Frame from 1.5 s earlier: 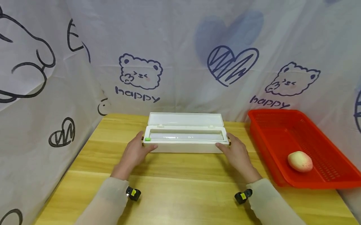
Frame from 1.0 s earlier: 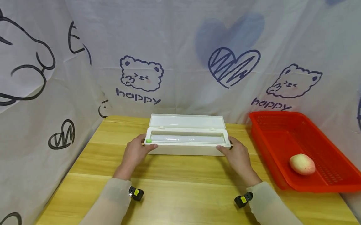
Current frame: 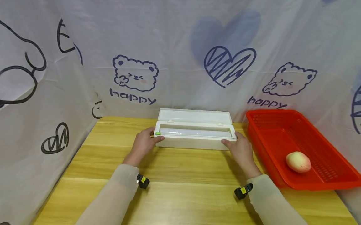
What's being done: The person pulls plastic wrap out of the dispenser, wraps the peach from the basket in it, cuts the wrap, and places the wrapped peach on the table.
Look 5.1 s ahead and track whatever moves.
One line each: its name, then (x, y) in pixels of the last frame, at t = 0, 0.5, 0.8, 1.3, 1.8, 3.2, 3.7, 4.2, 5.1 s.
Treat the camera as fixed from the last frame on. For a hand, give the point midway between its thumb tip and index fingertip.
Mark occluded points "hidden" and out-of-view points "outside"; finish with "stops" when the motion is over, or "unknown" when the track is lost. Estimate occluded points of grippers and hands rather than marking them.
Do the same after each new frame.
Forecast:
left hand: (161, 132) (162, 127) (162, 127) (162, 127) (162, 126) (160, 123) (161, 123) (161, 123) (167, 123)
right hand: (226, 134) (226, 130) (226, 130) (225, 129) (225, 129) (222, 126) (223, 129) (226, 124) (227, 121)

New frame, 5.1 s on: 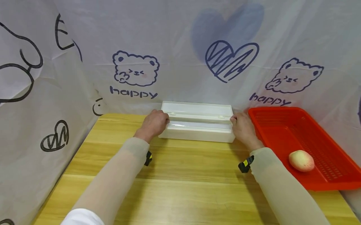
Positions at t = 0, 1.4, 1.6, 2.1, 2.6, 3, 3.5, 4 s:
clear plastic wrap sheet: (199, 122) (202, 109) (203, 107) (205, 99) (206, 94) (208, 97) (208, 118) (205, 142)
left hand: (168, 121) (165, 96) (164, 91) (162, 81) (158, 74) (154, 76) (142, 109) (138, 151)
right hand: (228, 119) (241, 98) (243, 93) (253, 83) (264, 78) (275, 82) (288, 113) (281, 153)

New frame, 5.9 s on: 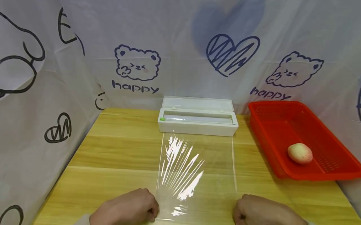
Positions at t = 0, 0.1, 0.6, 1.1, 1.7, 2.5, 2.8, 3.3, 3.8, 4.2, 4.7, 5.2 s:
left hand: (149, 210) (149, 210) (153, 211) (154, 216) (151, 216) (141, 217) (140, 200) (168, 175) (166, 178) (167, 175) (167, 175) (168, 178)
right hand: (238, 224) (236, 222) (231, 210) (238, 212) unknown

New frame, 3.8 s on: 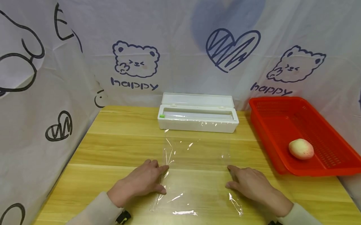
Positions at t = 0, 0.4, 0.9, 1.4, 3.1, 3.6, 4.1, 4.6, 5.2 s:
peach: (301, 149) (301, 149) (301, 149) (301, 149) hidden (286, 124) (273, 117) (231, 145) (203, 178)
right hand: (223, 173) (223, 171) (225, 168) (254, 140) unknown

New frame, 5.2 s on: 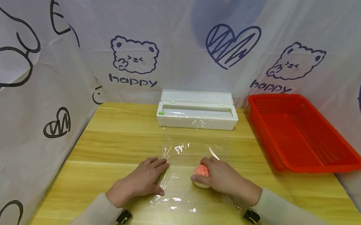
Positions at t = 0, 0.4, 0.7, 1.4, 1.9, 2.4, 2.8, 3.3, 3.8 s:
clear plastic wrap sheet: (196, 164) (196, 164) (196, 164) (196, 164) (197, 162) (196, 161) (196, 159) (196, 158) (197, 155)
peach: (202, 176) (201, 174) (198, 180) (197, 186) (197, 186) (197, 186) (197, 186) (199, 185) (197, 175)
left hand: (166, 174) (166, 174) (166, 174) (161, 187) (159, 200) (159, 187) (188, 187) (197, 184) (196, 168)
right hand: (195, 166) (196, 168) (195, 178) (212, 193) (226, 203) (228, 194) (227, 193) (228, 192) (232, 176)

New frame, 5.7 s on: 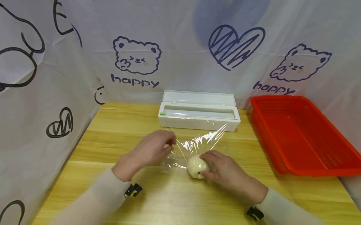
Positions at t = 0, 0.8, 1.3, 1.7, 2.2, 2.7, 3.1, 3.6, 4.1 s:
clear plastic wrap sheet: (197, 148) (198, 142) (198, 138) (199, 137) (198, 136) (199, 134) (199, 133) (199, 130) (198, 129)
peach: (198, 167) (199, 164) (198, 158) (197, 154) (196, 151) (200, 150) (200, 147) (198, 141) (198, 138)
right hand: (198, 163) (198, 157) (200, 152) (196, 153) (195, 147) (196, 145) (197, 142) (196, 141) (195, 136)

